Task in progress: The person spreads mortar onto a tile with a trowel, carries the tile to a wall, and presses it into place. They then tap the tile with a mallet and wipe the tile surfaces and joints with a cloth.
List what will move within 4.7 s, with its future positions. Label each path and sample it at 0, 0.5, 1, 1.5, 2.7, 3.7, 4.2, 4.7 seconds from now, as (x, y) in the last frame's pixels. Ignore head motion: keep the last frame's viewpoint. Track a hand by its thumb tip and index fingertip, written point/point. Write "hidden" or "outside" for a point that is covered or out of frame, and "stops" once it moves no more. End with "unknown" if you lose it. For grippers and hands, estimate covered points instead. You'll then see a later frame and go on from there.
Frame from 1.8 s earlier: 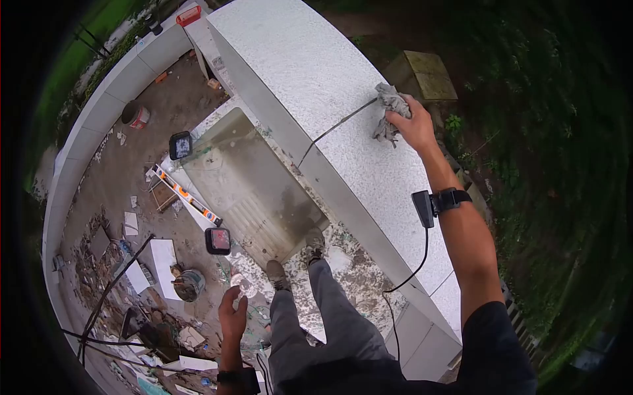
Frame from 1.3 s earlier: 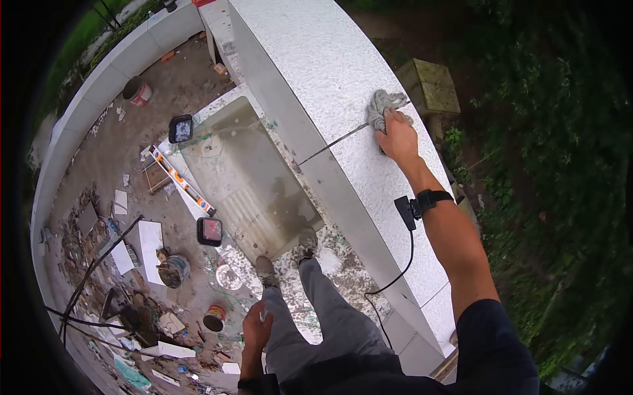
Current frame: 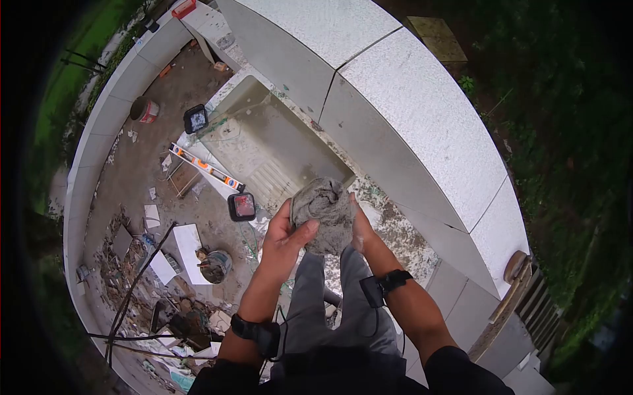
grey cloth rag: (322, 213) (333, 188) (350, 74) (337, 73) (435, 283) (454, 244) (443, 272) (450, 290)
left hand: (316, 220)/(314, 202) (282, 223)/(274, 211) (284, 261)/(277, 253) (279, 264)/(273, 255) (402, 290)/(400, 279) (388, 276)/(388, 264) (447, 236)/(443, 249) (448, 307)/(458, 296)
right hand: (349, 194)/(331, 193) (341, 171)/(335, 162) (337, 97)/(333, 96) (334, 104)/(334, 103) (442, 284)/(441, 280) (460, 243)/(460, 241) (453, 286)/(454, 269) (448, 292)/(443, 280)

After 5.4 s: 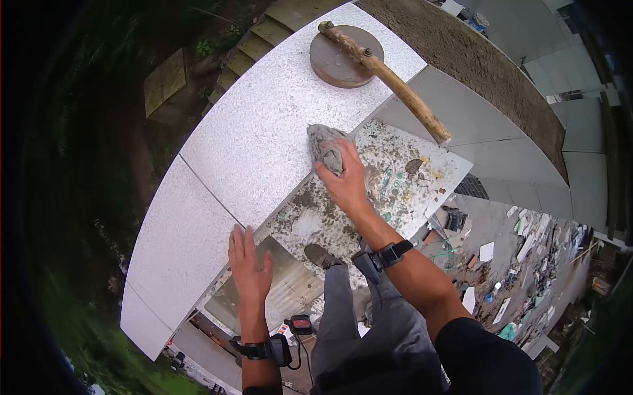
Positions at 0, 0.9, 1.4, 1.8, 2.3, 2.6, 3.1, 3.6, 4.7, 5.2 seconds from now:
grey cloth rag: (326, 147) (266, 191) (248, 134) (232, 124) (226, 162) (231, 168) (244, 127) (251, 167) (282, 302) (291, 347)
left hand: (263, 255)/(246, 229) (189, 247)/(155, 236) stops
right hand: (319, 166)/(325, 146) (267, 188)/(260, 183) (255, 133)/(247, 128) (234, 125)/(231, 121) (230, 164)/(225, 159) (235, 171)/(229, 167) (250, 120)/(246, 115) (249, 172)/(252, 169) (502, 250)/(501, 249) (537, 241)/(535, 235)

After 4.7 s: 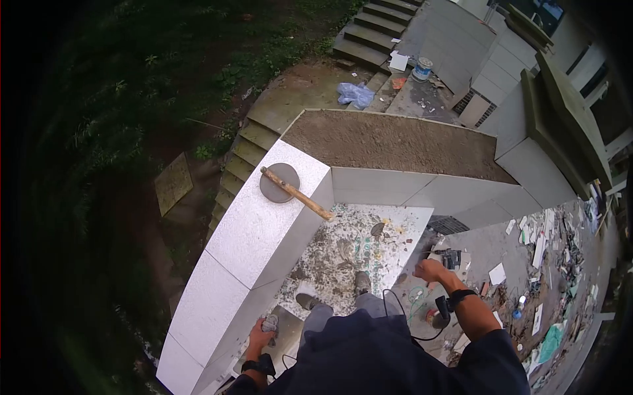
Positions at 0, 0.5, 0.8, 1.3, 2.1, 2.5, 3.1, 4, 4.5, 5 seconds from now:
grey cloth rag: (270, 326) (281, 359) (296, 351) (300, 323) (283, 327) (303, 305) (303, 309) (337, 302) (325, 316) (326, 315)
left hand: (274, 333)/(264, 319) (286, 363)/(273, 354) (301, 355)/(291, 347) (303, 325)/(295, 325) (288, 316)/(290, 322) (302, 299)/(300, 299) (298, 304)/(294, 306) (339, 298)/(332, 299) (323, 308)/(318, 311) (327, 308)/(323, 309)
right hand: (414, 272)/(418, 271) (456, 254)/(454, 250) (432, 286)/(428, 281) (422, 323)/(421, 318) (486, 284)/(484, 276) (474, 356)/(476, 351) (444, 351)/(445, 347) (522, 331)/(524, 325) unknown

